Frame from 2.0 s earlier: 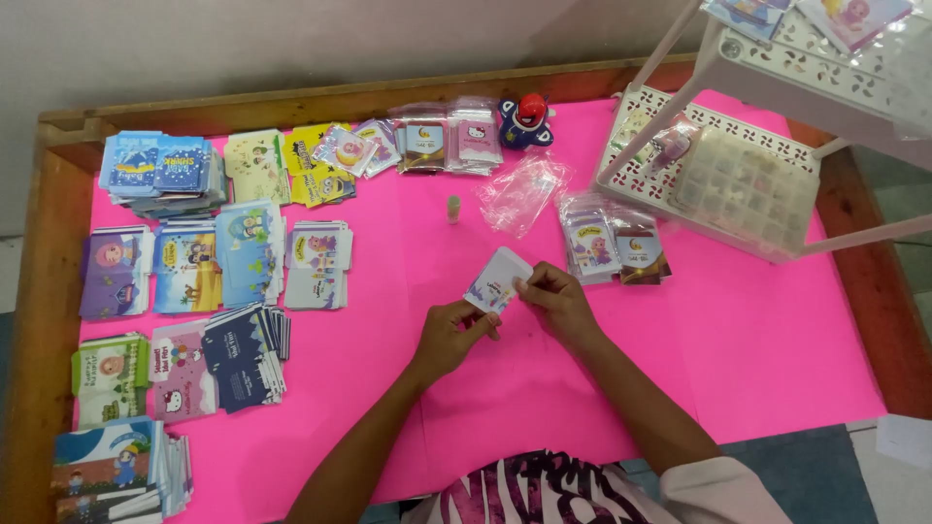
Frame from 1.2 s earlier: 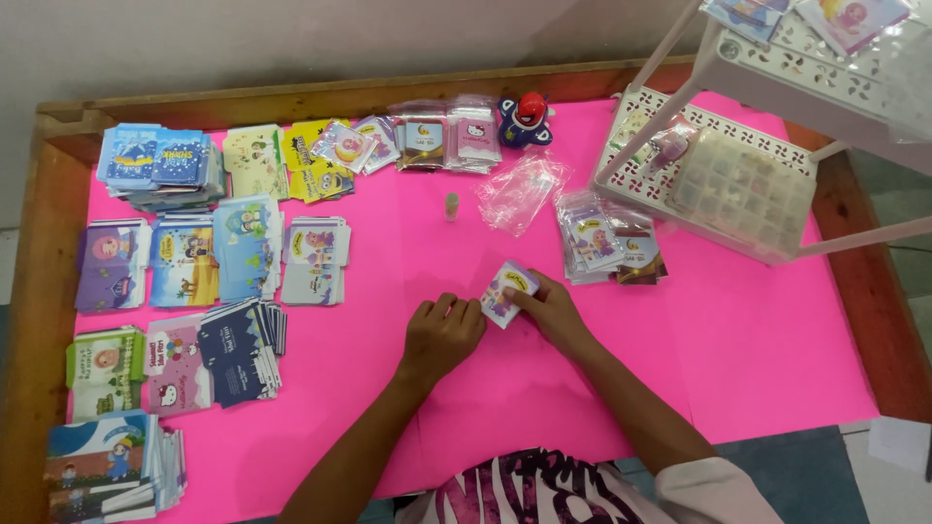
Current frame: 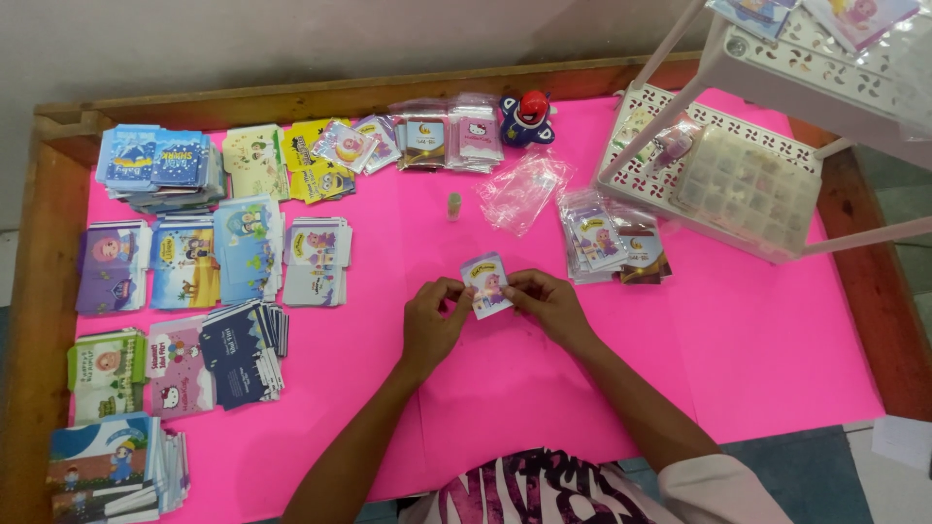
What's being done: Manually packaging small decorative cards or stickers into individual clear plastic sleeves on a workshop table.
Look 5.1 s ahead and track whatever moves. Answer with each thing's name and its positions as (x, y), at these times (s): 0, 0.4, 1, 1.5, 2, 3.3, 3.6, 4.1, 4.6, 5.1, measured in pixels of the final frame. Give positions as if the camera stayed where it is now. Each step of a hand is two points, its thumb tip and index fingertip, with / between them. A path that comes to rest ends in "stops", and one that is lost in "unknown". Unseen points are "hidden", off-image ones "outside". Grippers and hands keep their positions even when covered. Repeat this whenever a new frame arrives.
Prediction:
folded lavender cartoon envelope: (488, 285) (488, 294) (493, 303) stops
clear plastic sleeve: hidden hidden hidden hidden hidden (502, 222) (496, 221) (488, 220) (484, 235) (490, 270)
left hand: (470, 290)/(466, 295) (466, 291)/(459, 289) (466, 294)/(464, 277) (479, 258)/(471, 244) (489, 238)/(480, 238) (483, 235)/(487, 239) (479, 234)/(477, 237) (464, 237)/(461, 249) (448, 252)/(446, 269) (452, 279)/(447, 297)
right hand: (507, 295)/(505, 282) (505, 298)/(504, 285) (496, 239)/(504, 222) (495, 246)/(504, 238) (493, 244)/(501, 229) (500, 242)/(499, 238) (487, 253)/(493, 234) (501, 243)/(497, 235) (511, 238)/(505, 228) (512, 231)/(516, 223)

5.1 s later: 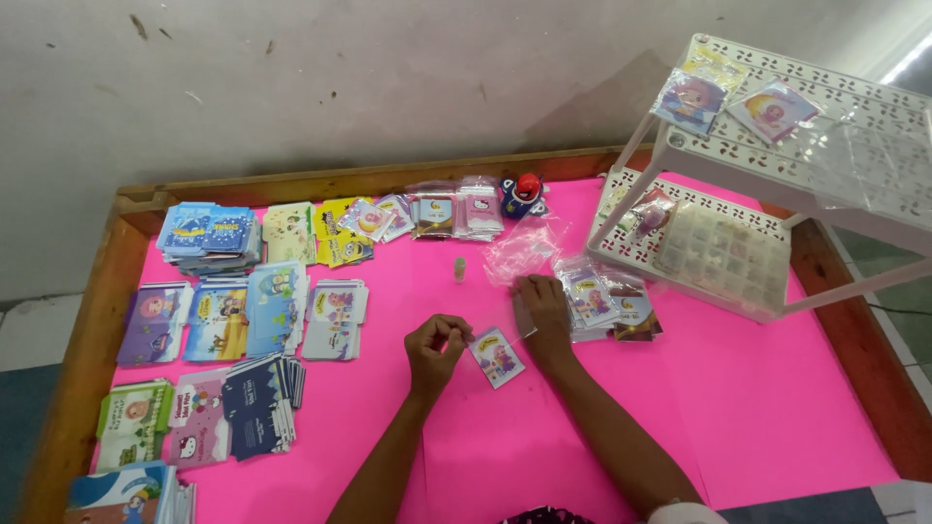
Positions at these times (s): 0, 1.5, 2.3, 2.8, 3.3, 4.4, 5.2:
folded lavender cartoon envelope: (497, 358) (493, 356) (492, 360) (502, 343) (504, 326) (494, 333) (490, 339)
clear plastic sleeve: (492, 325) (456, 298) (444, 296) (436, 303) (441, 301) (457, 310) (461, 310)
left hand: (457, 332)/(453, 349) (456, 303)/(456, 298) (448, 305)/(449, 299) (452, 304)/(447, 304) (453, 301)/(447, 303) (480, 316)/(468, 309) (485, 323)/(468, 304)
right hand: (512, 290)/(516, 283) (491, 343)/(480, 319) (483, 372)/(479, 340) (494, 333)/(507, 327) (504, 324)/(515, 305) (501, 329)/(510, 322) (493, 331)/(501, 318)

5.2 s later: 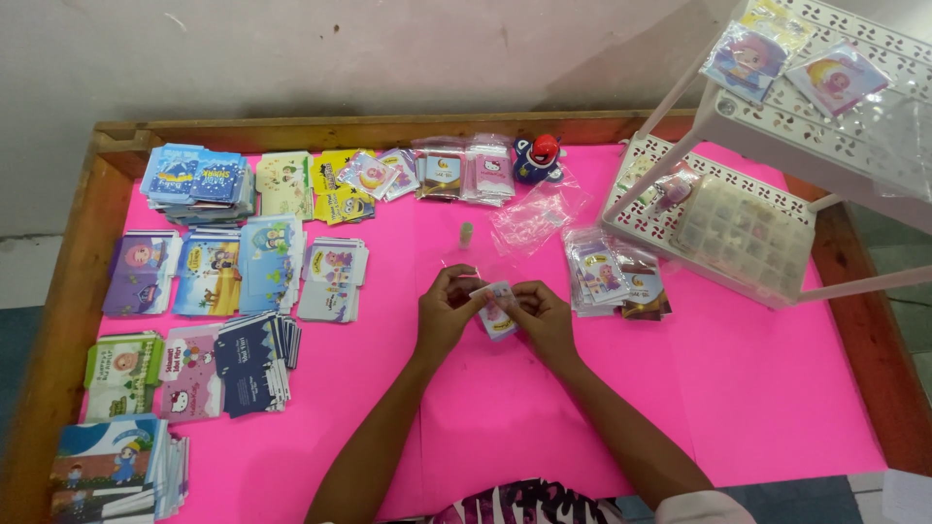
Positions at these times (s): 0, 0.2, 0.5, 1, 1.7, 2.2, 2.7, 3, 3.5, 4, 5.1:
folded lavender cartoon envelope: (495, 310) (491, 299) (486, 292) (486, 284) (490, 273) (493, 274) (490, 277) (479, 297) (490, 276) (496, 275) (487, 296)
clear plastic sleeve: (467, 279) (472, 283) (479, 286) (486, 286) (493, 277) (497, 278) (496, 282) (484, 299) (490, 277) (496, 276) (486, 290)
left hand: (492, 295)/(475, 273) (481, 286)/(463, 267) (485, 288)/(464, 265) (496, 297)/(474, 269) (476, 282)/(470, 273) (480, 281)/(474, 278) (491, 295)/(482, 285) (478, 287)/(476, 273) (482, 289)/(475, 286) (480, 289)/(476, 286) (467, 277)/(468, 279)

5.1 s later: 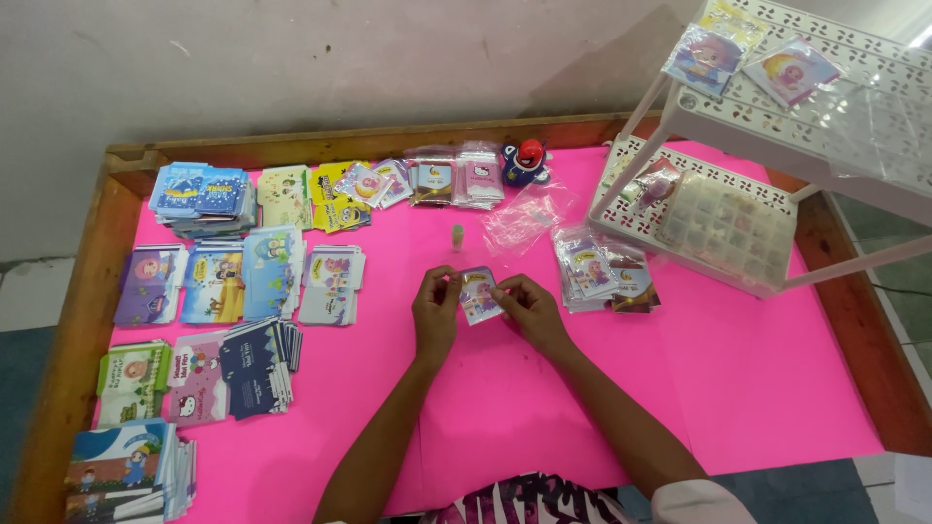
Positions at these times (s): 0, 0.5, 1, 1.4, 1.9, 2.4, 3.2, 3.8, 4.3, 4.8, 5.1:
folded lavender cartoon envelope: (479, 294) (492, 277) (493, 277) (575, 254) (576, 266) (579, 272) stops
clear plastic sleeve: (478, 288) (492, 277) (493, 277) (574, 251) (574, 260) (577, 264) stops
left hand: (458, 275)/(460, 278) (481, 287)/(480, 293) (481, 286)/(480, 287) (469, 281)/(480, 282) (519, 311)/(511, 294) (580, 299)/(566, 259) (580, 311)/(560, 257) (580, 299)/(560, 262) (586, 312)/(558, 257) (581, 304)/(562, 260) (579, 301)/(561, 263)
right hand: (494, 294)/(493, 291) (507, 281)/(508, 279) (502, 288)/(501, 281) (589, 258)/(601, 255) (607, 268)/(617, 261) (594, 276)/(601, 257) (586, 290)/(583, 269) (584, 281)/(583, 268) (583, 306)/(588, 261) (593, 301)/(590, 263) (593, 305)/(590, 266)

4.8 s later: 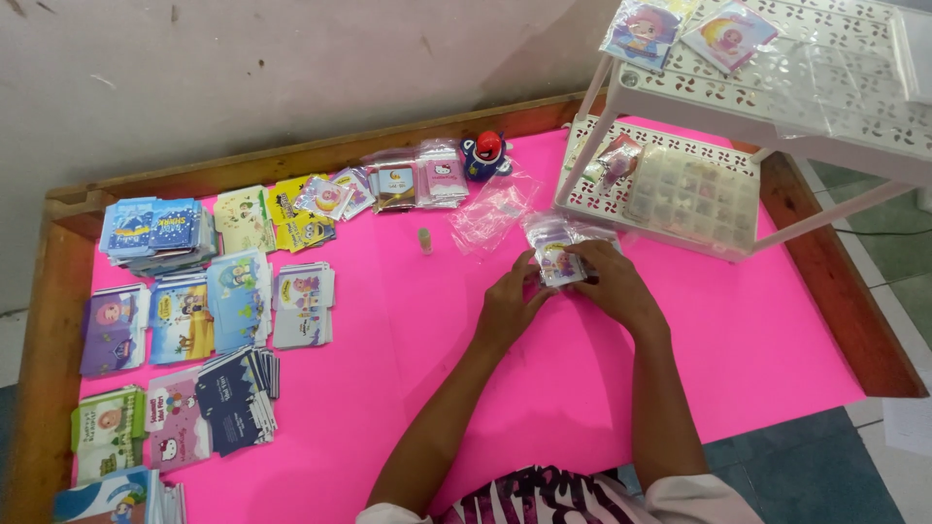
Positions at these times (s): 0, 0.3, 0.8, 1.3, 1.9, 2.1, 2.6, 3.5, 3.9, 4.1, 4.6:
unfolded envelope blank with white back: hidden hidden hidden (302, 295) (306, 296) (305, 298) (301, 289) (434, 367) (446, 328) (455, 327) (453, 322)
glue stick: (425, 240) (425, 240) (425, 240) (425, 240) (425, 240) (425, 240) (425, 240) (425, 240) (504, 284) (502, 310) (497, 328)
left hand: (559, 292)/(534, 251) (557, 290)/(534, 254) (505, 300)/(498, 286) (334, 300)/(305, 297) (327, 299)/(320, 303) (328, 296)/(317, 298) (307, 294)/(311, 293) (401, 365)/(391, 314) (425, 314)/(420, 290) (438, 317)/(428, 295) (443, 321)/(443, 305)
right hand: (572, 288)/(563, 250) (571, 292)/(563, 253) (520, 279)/(524, 255) (454, 350)/(447, 322) (453, 351)/(447, 325) (453, 351)/(447, 325) (453, 352)/(448, 326) (412, 286)/(404, 263) (498, 300)/(489, 276) (488, 318)/(482, 297) (477, 336)/(483, 326)

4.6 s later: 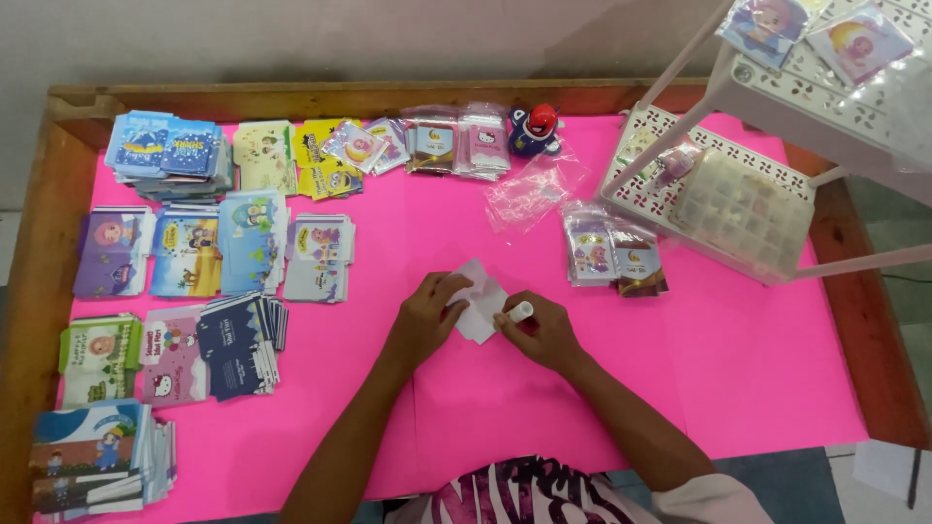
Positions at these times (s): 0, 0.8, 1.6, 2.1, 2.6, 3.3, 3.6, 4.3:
unfolded envelope blank with white back: (476, 301) (477, 305) (483, 321) stops
glue stick: (517, 313) (517, 312) (518, 316) (490, 358) (512, 306) (512, 328) (486, 363) (520, 312)
left hand: (466, 299)/(468, 282) (463, 300)/(474, 296) (473, 314)/(482, 303) (471, 315)/(479, 311) stops
right hand: (499, 319)/(506, 310) (501, 317)/(505, 307) (505, 320)/(508, 311) (476, 361)/(477, 352) (502, 309)/(505, 298) (499, 333)/(502, 325) (472, 366)/(474, 356) (505, 317)/(511, 308)

